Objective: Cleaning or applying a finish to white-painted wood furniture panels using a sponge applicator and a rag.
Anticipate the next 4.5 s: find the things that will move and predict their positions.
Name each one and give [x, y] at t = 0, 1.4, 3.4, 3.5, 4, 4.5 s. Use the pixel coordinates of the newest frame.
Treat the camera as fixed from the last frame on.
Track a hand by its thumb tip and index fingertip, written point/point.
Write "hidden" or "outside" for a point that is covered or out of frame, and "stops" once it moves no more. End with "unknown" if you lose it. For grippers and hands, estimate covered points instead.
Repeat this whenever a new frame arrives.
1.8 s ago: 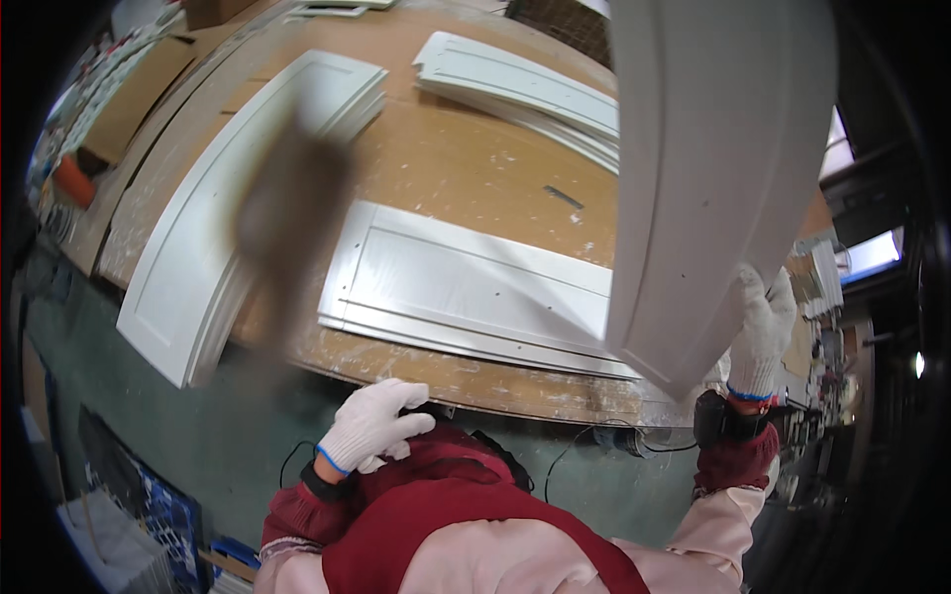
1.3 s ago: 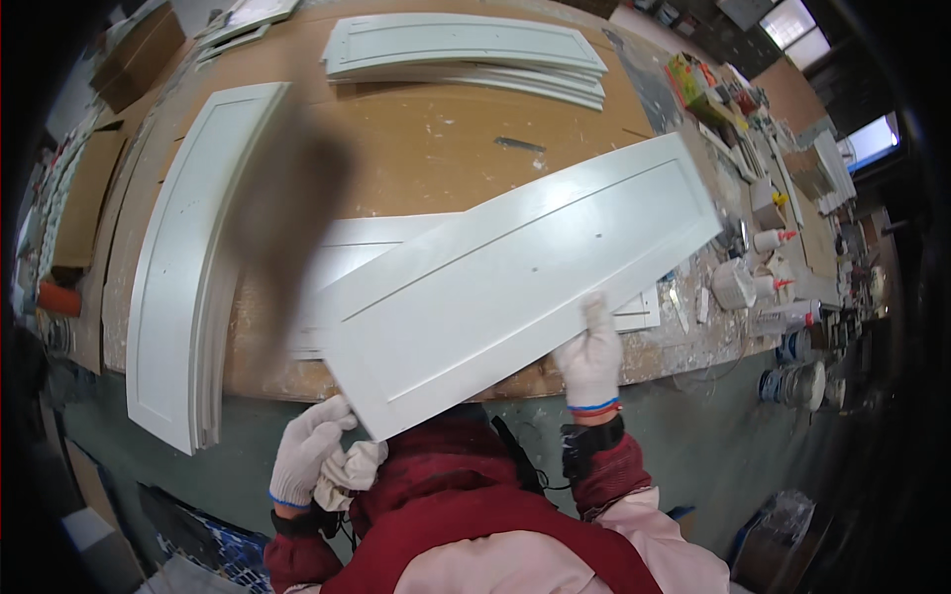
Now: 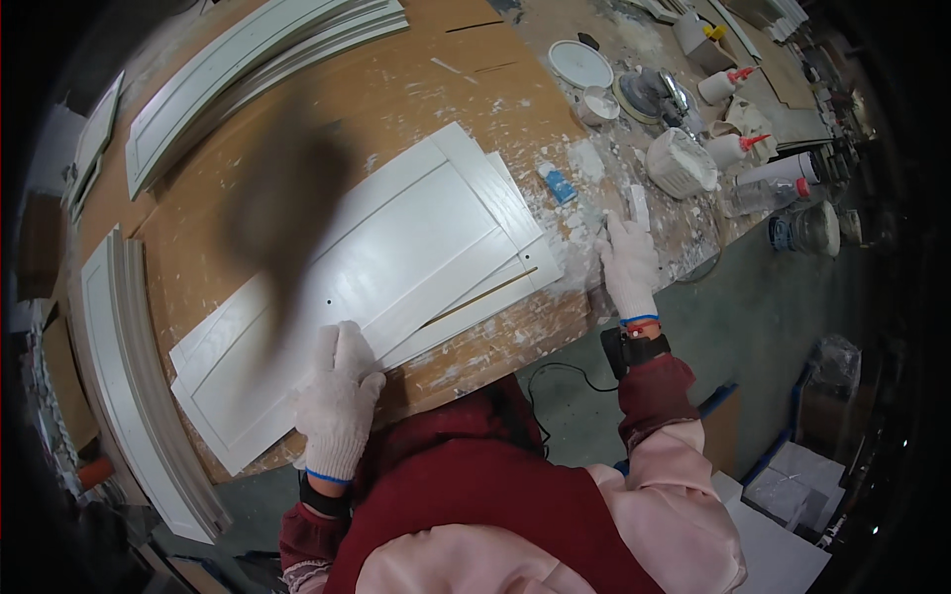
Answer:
white cabinet door panel: [364, 290] [347, 309] [375, 321] [374, 321] [367, 306] [324, 319]
small metal scraper blade: hidden hidden [549, 255] [544, 262] [523, 295] [482, 142]
left hand: [370, 381]/[342, 324] [381, 373]/[361, 329] [389, 398]/[359, 351] [381, 403]/[358, 356] [388, 384]/[367, 339] [261, 440]/[228, 422]
right hand: [600, 245]/[609, 218] [600, 227]/[604, 220] [557, 279]/[543, 282] [529, 230]/[510, 229] [552, 303]/[538, 295] [480, 158]/[494, 143]

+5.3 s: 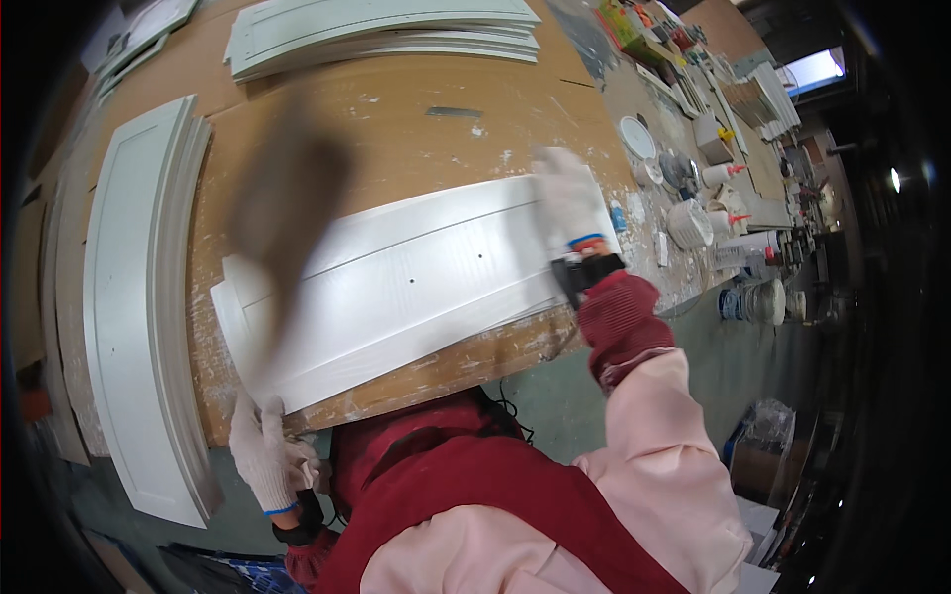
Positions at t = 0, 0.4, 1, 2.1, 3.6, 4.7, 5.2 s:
white cabinet door panel: [416, 279] [419, 283] [424, 276] [417, 326] [435, 350] stops
off-white rag: [306, 465] [301, 461] [307, 462] [301, 460] [293, 482] [286, 490] [286, 489]
small metal scraper blade: [534, 161] [509, 156] [566, 189] [570, 204] [584, 195] [573, 205] [577, 199]
left hand: [266, 401]/[249, 386] [265, 404]/[253, 383] [262, 404]/[252, 384] [252, 406]/[254, 415] [237, 427]/[237, 429] [231, 432]/[234, 432] [229, 430]/[232, 431]
right hand: [536, 167]/[538, 157] [502, 173]/[508, 162] [567, 203]/[569, 196] [586, 221]/[577, 203] [597, 215]/[586, 189] [589, 215]/[573, 193] [588, 212]/[575, 189]

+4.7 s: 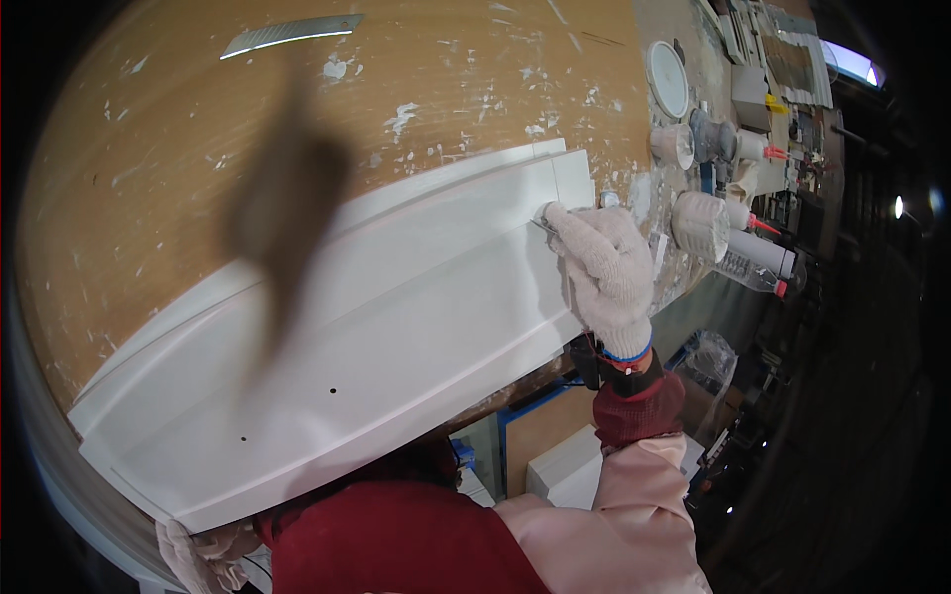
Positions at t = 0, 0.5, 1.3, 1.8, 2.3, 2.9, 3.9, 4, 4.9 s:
white cabinet door panel: [345, 349] [346, 347] [340, 349] [344, 349] [344, 348] [343, 350] [347, 355] [348, 356] [325, 335]
small metal scraper blade: [542, 224] [553, 213] [536, 222] [547, 223] [556, 214] [552, 214] [558, 212] [547, 222] [549, 209]

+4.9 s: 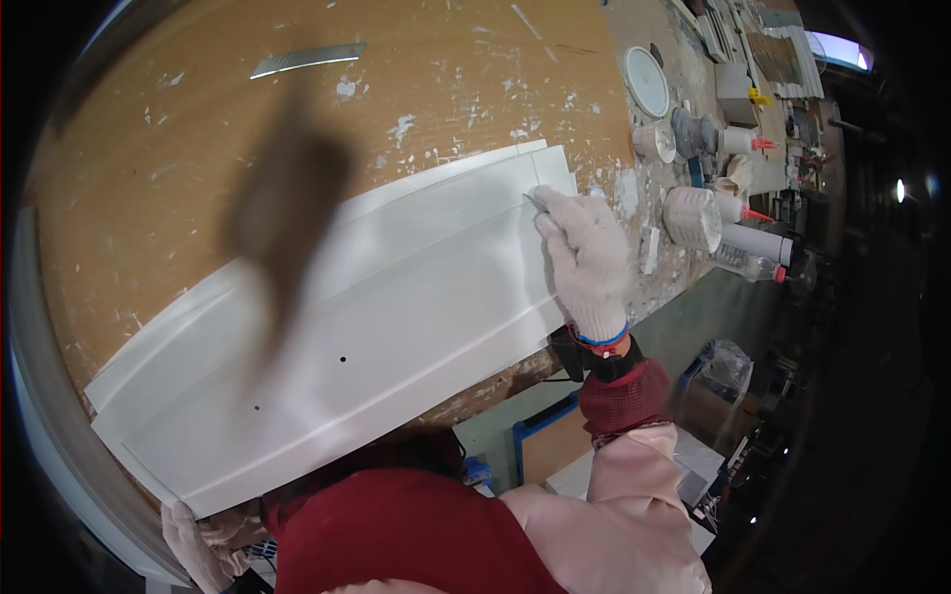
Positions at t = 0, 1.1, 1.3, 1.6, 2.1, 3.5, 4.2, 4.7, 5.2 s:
white cabinet door panel: [339, 339] [333, 330] [334, 337] [310, 354] [264, 366] [200, 437] [196, 437] stops
small metal scraper blade: [533, 200] [530, 208] [555, 185] [564, 153] hidden [177, 460] [176, 451] [185, 449] [170, 449]
left hand: [173, 505]/[173, 488] [169, 500]/[174, 486] [171, 498]/[173, 479] [175, 492]/[156, 460] [197, 487]/[167, 451] [200, 488]/[162, 443] [195, 483]/[150, 447] [198, 485]/[155, 444] [199, 486]/[160, 445]
right hand: [543, 228]/[534, 195] [543, 229]/[535, 200] [562, 213]/[562, 182] [558, 173]/[567, 164] [244, 272]/[242, 243] [189, 463]/[175, 458] [191, 452]/[171, 450] [199, 449]/[180, 445] [189, 457]/[170, 449]

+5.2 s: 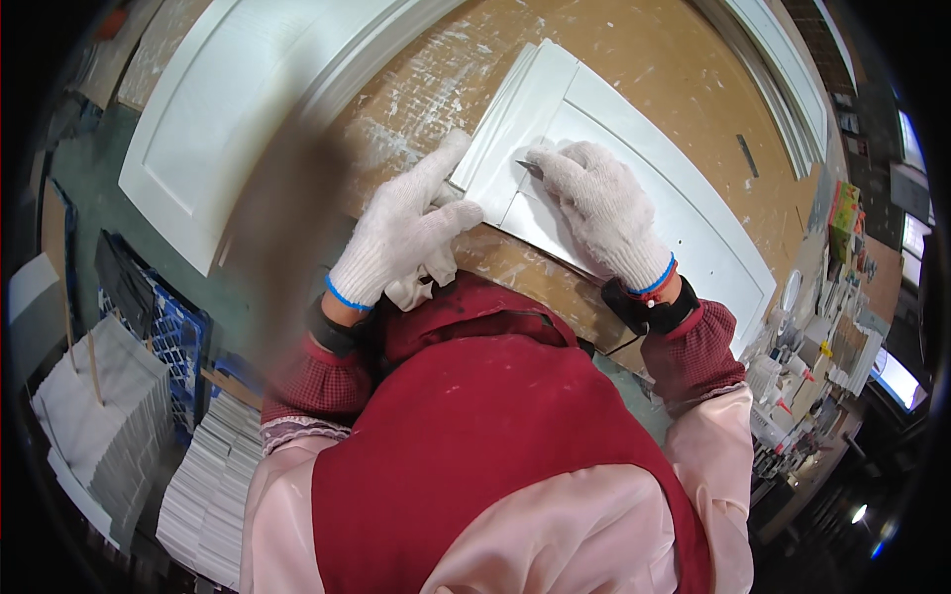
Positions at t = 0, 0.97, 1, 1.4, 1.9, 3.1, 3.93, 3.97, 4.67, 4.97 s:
small metal scraper blade: [529, 166] [531, 171] [529, 171] [524, 186] [518, 194] [523, 187] [523, 188] [527, 184] [533, 174] [530, 175]
left hand: [462, 215]/[448, 147] [467, 216]/[454, 149] [467, 216]/[454, 148] [471, 217]/[454, 146] [468, 214]/[455, 146] [464, 209]/[455, 140] [465, 210]/[453, 141] [465, 210]/[453, 141] [473, 216]/[460, 145] [474, 227]/[468, 142]

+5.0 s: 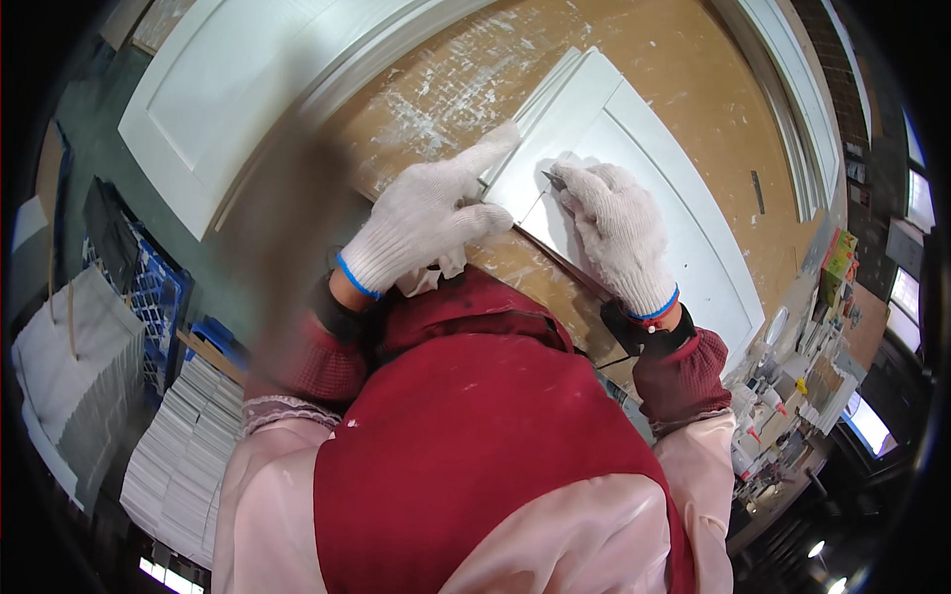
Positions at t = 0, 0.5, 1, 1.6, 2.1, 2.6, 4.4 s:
white cabinet door panel: [661, 218] [652, 210] [644, 210] [650, 213] [643, 214] [648, 202] [642, 200]
off-white rag: [431, 272] [427, 271] [404, 259] [427, 225] [433, 229] [429, 238] [434, 242]
small metal scraper blade: [553, 178] [536, 190] [558, 222] [564, 210] [546, 204] [563, 212] [542, 219]
left hand: [489, 222]/[493, 135] [482, 216]/[499, 135] [462, 193]/[465, 139] [528, 160]/[522, 87] [533, 162]/[524, 95] [531, 165]/[518, 99] [529, 169]/[520, 109]
right hand: [563, 205]/[552, 181] [552, 212]/[535, 186] [577, 248]/[562, 215] [564, 241]/[567, 207] [543, 236]/[551, 205] [552, 235]/[566, 207] [533, 257]/[531, 240]

